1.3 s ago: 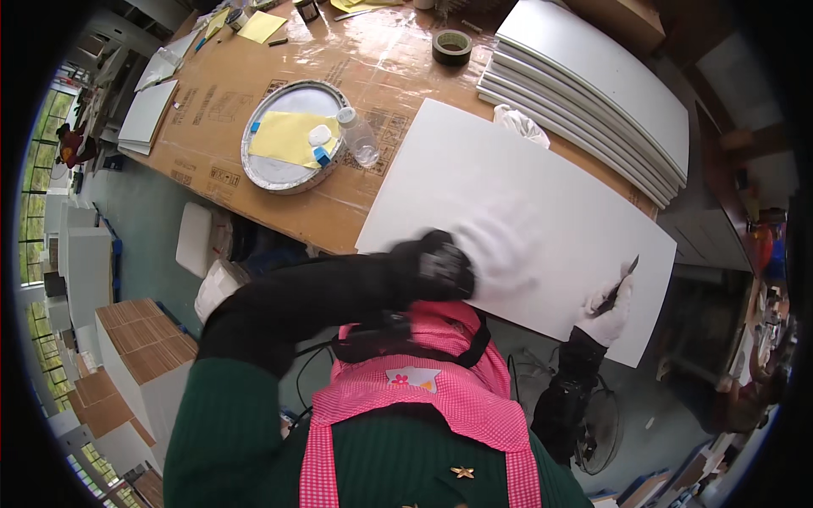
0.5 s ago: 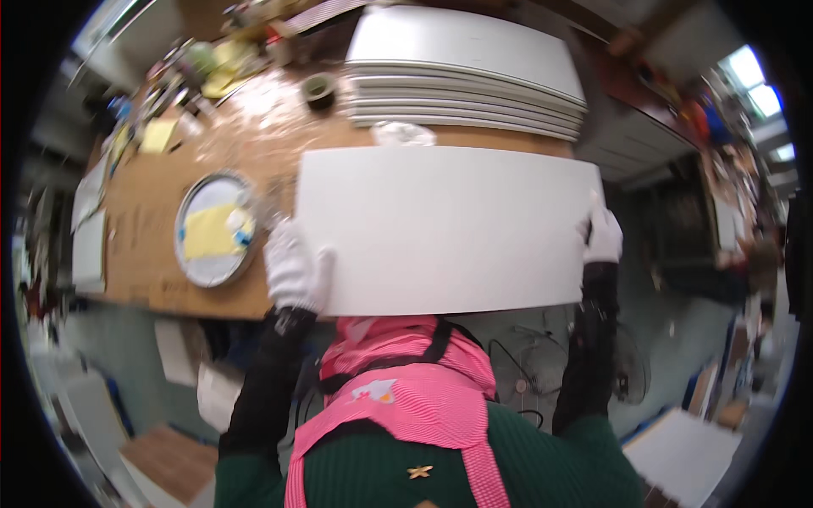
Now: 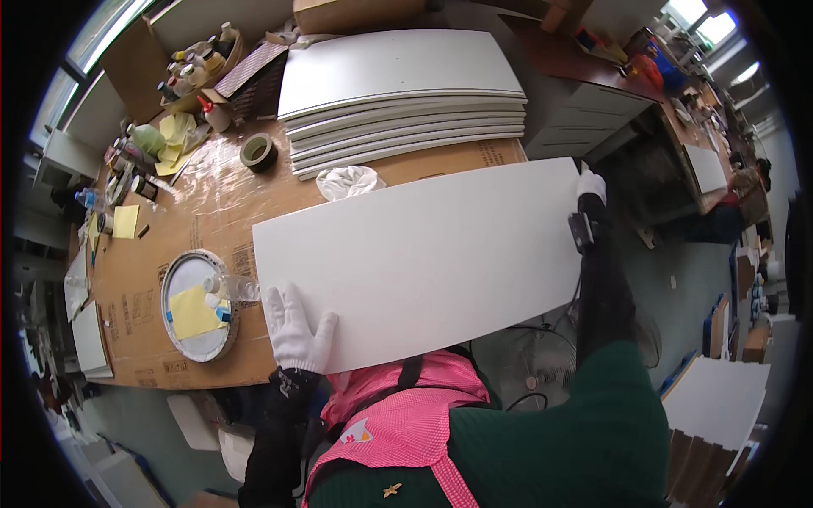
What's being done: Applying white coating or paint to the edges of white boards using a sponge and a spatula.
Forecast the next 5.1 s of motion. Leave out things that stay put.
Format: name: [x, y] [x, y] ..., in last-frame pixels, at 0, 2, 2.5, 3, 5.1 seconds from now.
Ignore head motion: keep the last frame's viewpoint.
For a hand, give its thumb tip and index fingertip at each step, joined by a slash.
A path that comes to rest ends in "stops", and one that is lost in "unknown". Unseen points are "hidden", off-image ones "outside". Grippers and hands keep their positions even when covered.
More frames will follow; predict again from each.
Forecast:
white board with groove and drilled holes: [429, 267] [472, 300] [464, 287] [464, 286] [396, 302]
black-handled scraper blade: hidden [449, 370] [615, 318] [635, 292] hidden
left hand: [327, 319]/[281, 285] [405, 350]/[406, 320] [414, 338]/[404, 304] [394, 345]/[390, 303] [335, 375]/[357, 383]
right hand: [580, 169]/[585, 179] [440, 358]/[421, 342] [611, 306]/[613, 293] [649, 275]/[639, 272] [384, 214]/[384, 192]

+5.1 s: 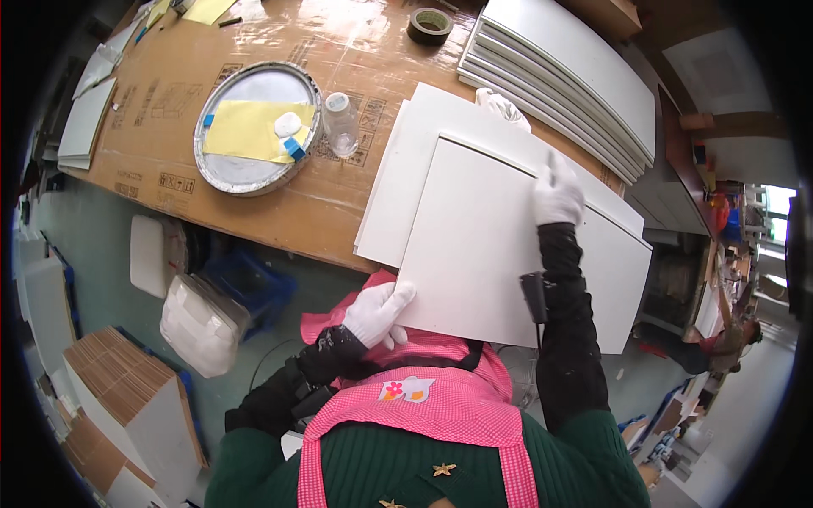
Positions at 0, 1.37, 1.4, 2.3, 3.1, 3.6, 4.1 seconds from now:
white board with groove and drilled holes: [521, 251] [517, 262] [513, 262] [520, 254] [520, 254] [506, 248] [508, 240]
blue sponge block: [293, 149] [293, 149] [293, 149] [344, 211] [512, 175] [465, 165] [423, 212]
left hand: [410, 286]/[413, 303] [337, 255]/[373, 267] [325, 253]/[353, 261] [339, 228]/[323, 203] [383, 256]/[375, 235] [395, 282]/[408, 289] [418, 293]/[414, 311]
right hand: [541, 169]/[549, 152] [455, 301]/[429, 291] [444, 315]/[415, 314] [453, 242]/[453, 208] [532, 170]/[504, 157] [457, 179]/[461, 134] [435, 223]/[412, 196]

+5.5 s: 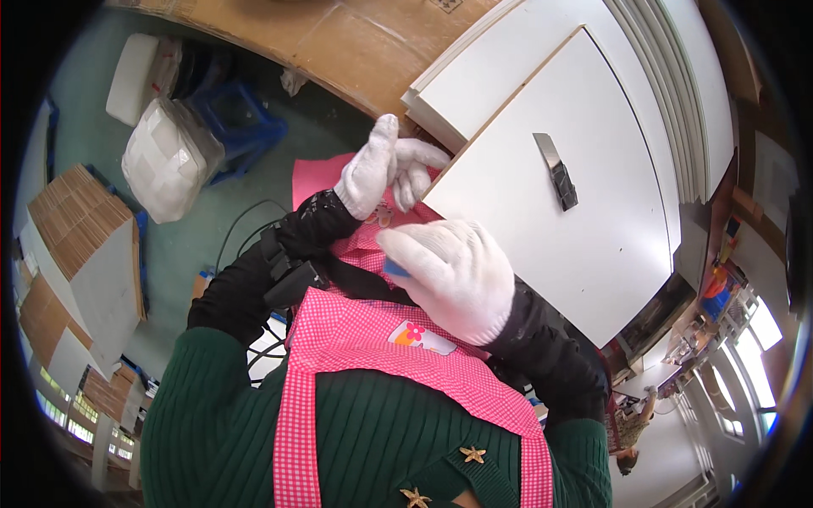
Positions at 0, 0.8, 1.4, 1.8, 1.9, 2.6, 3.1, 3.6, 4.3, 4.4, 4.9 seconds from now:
white board with groove and drilled holes: [584, 197] [634, 249] [619, 210] [597, 190] [606, 198] [619, 253] [596, 236] stops
blue sponge block: [396, 267] [608, 235] [608, 13] [573, 3] [616, 16] [674, 284] [680, 271] [676, 278] [678, 266] stops
left hand: [383, 114]/[442, 170] [452, 165]/[451, 128] [554, 251]/[579, 203] [549, 251]/[574, 207] [554, 252]/[579, 209] [530, 223]/[568, 178] [519, 211]/[558, 169] [524, 212]/[558, 166] stops
right hand: [414, 270]/[390, 238] [623, 245]/[609, 204] [604, 23]/outside [573, 16]/outside [608, 17]/[618, 1] [676, 287]/[680, 280] [677, 271]/[686, 264] [679, 279]/[678, 270] [674, 268]/[683, 257] stops

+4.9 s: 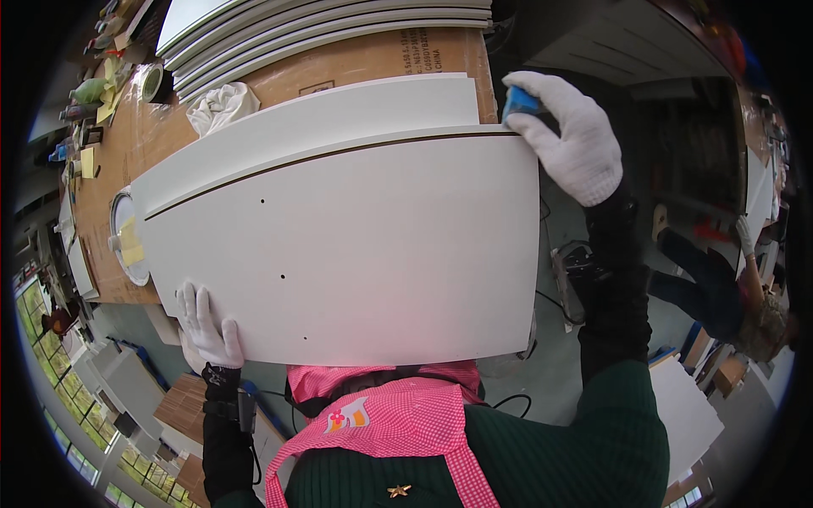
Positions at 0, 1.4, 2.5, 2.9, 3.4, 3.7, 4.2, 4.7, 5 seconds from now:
white board with groove and drilled holes: [333, 257] [329, 248] [334, 231] [336, 225] stops
blue sponge block: [521, 104] [555, 186] [542, 340] [543, 314] [545, 320] [534, 352] [541, 349] [523, 347] [494, 361]
right hand: [526, 116]/[522, 81] [547, 197]/[560, 165] [537, 344]/[549, 324] [538, 326]/[552, 305] [537, 329]/[556, 310] [515, 351]/[547, 346] [517, 348]/[543, 343] [506, 344]/[535, 341] [485, 358]/[503, 357]

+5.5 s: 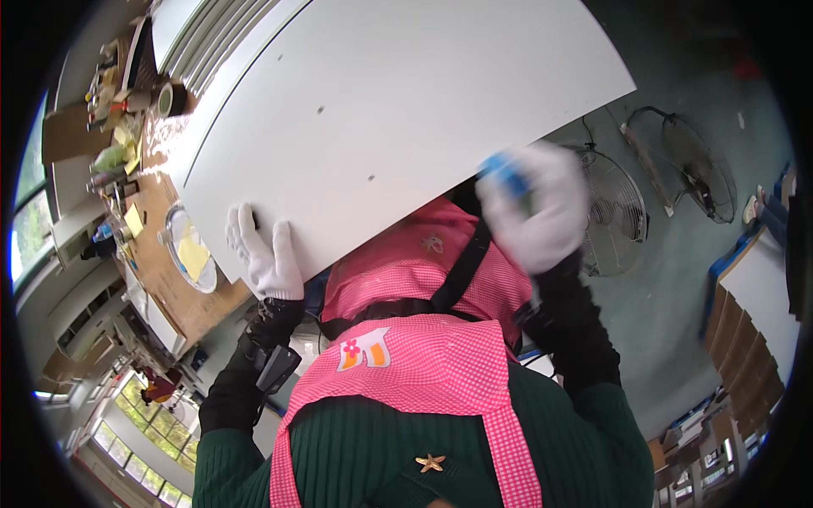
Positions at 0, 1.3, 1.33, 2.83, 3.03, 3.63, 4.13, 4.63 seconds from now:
white board with groove and drilled holes: [349, 112] [285, 179] [285, 179] [390, 100] [439, 112] [513, 25] outside outside
black-handled scraper blade: [254, 218] [207, 220] [200, 226] [226, 256] stops
blue sponge block: [504, 177] [347, 268] [325, 280] [520, 138] [578, 168] [686, 135] hidden outside
left hand: [279, 227]/[242, 207] [206, 231]/[201, 224] [198, 233]/[193, 227] [409, 309]/[420, 287] [344, 252]/[373, 245] [427, 255]/[452, 225] [185, 18]/[169, 12] outside
right hand: [505, 173]/[523, 148] [340, 263]/[342, 258] [323, 274]/[320, 271] [545, 126]/[523, 113] [610, 159]/[589, 150] [706, 122]/[690, 117] unknown

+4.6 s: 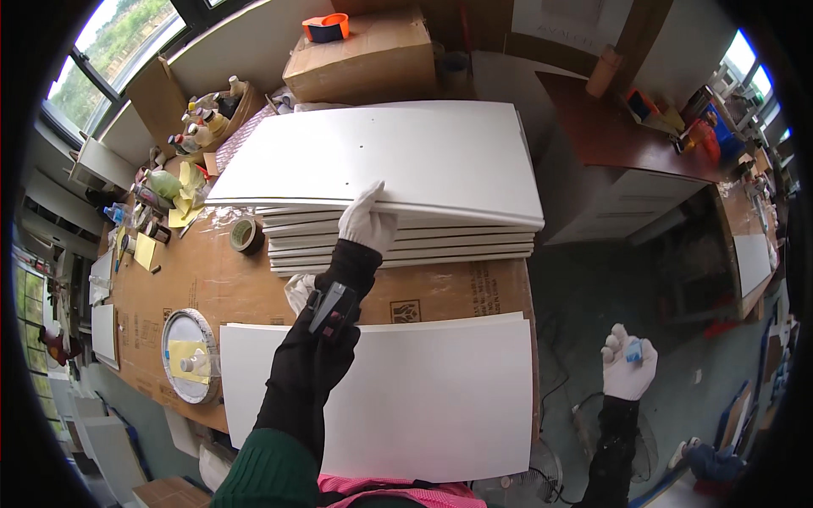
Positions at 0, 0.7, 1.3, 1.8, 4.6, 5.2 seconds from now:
white board with groove and drilled holes: [375, 159] [404, 152] [387, 162] stops
black-handled scraper blade: [223, 399] [223, 399] [223, 399] [223, 399] [179, 401] [239, 395]
blue sponge block: [634, 352] [612, 402] [400, 435] [223, 437] [175, 417] [231, 409]
crumpled white cloth: [300, 293] [300, 293] [300, 293] [300, 293] [267, 380] [495, 420]
left hand: [374, 182]/[373, 184] [414, 173]/[428, 202] [387, 471]/[397, 410] [235, 440]/[224, 413] [187, 407]/[181, 397] [246, 406]/[234, 398]
right hand: [648, 339]/[632, 346] [623, 394]/[609, 395] [422, 429]/[388, 426] [236, 420]/[232, 423] [269, 396]/[264, 382] [490, 402]/[497, 382]

